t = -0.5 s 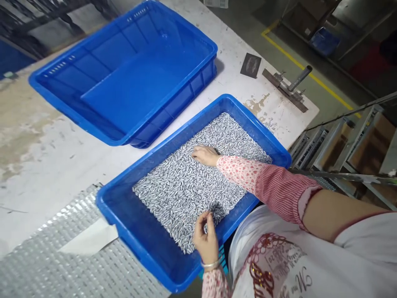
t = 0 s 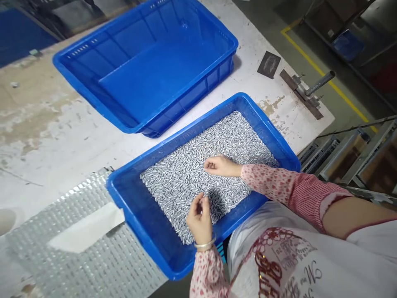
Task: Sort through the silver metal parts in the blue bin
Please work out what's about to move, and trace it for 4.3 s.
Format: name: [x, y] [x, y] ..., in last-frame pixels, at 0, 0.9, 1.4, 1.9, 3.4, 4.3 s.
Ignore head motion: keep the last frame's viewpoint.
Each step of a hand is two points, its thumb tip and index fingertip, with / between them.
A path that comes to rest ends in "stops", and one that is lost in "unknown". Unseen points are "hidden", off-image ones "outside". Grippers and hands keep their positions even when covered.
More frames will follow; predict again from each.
small silver metal part: [206, 167] [227, 188] [235, 191] [239, 192] [280, 126] hidden
left hand: [207, 199]/[203, 195] [227, 191]/[226, 191] [233, 195]/[233, 195] [239, 196]/[237, 196] [203, 219]/[202, 217] [176, 257]/[191, 250]
right hand: [206, 170]/[206, 169] [232, 188]/[233, 190] [240, 190]/[241, 194] [243, 191]/[244, 195] [281, 126]/[279, 126] [250, 167]/[247, 168]

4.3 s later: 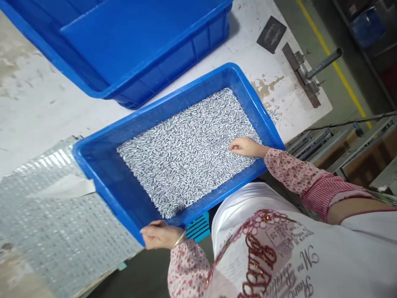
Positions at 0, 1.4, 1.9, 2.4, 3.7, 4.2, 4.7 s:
small silver metal part: hidden hidden hidden [200, 132] [212, 173] stops
left hand: [144, 230]/[162, 225] [151, 222]/[164, 220] unknown
right hand: [234, 151]/[231, 152] [222, 135]/[220, 137] [205, 125]/[204, 125] [200, 134]/[199, 133] [213, 177]/[211, 173] stops

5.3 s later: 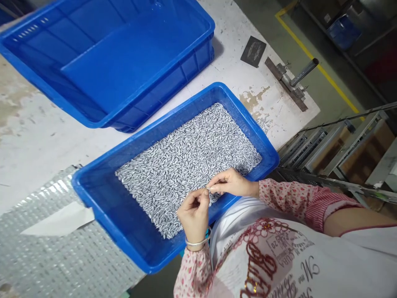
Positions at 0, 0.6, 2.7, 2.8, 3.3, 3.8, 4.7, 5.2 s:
left hand: [207, 192]/[208, 194] [209, 192]/[209, 193] [168, 227]/[172, 226] [163, 232]/[171, 229] [159, 240]/[171, 234] [158, 243]/[172, 236] [126, 283]/[147, 261] [115, 277]/[134, 260]
right hand: [209, 191]/[206, 190] [211, 190]/[208, 188] [244, 111]/[243, 114] [235, 120]/[235, 123] [230, 148]/[228, 150] [223, 160]/[221, 161] [210, 193]/[207, 192] [197, 208]/[189, 199]

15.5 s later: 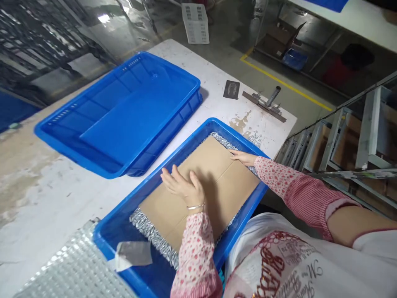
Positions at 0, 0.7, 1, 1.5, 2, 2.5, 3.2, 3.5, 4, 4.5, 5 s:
brown cardboard sheet: [200, 192] [192, 202] [193, 200] [195, 199] [203, 196] [195, 201] [209, 192] [213, 188] [201, 192] [200, 195] [209, 190]
left hand: [193, 174]/[176, 167] [236, 180]/[231, 168] [236, 181]/[230, 169] [213, 172]/[201, 164] [209, 149]/[197, 138] [232, 192]/[223, 177] [185, 213]/[168, 213] [175, 238]/[176, 239] [165, 246]/[163, 245] [161, 246]/[162, 243] [156, 268]/[142, 273]
right hand: [229, 158]/[223, 152] [229, 163]/[224, 161] [233, 169]/[231, 167] [233, 173]/[229, 168] [230, 172]/[226, 170] [231, 172]/[226, 170] [235, 168]/[231, 166] [243, 161]/[238, 159] [237, 160]/[236, 159] [234, 159]/[233, 162] [246, 162]/[240, 163]

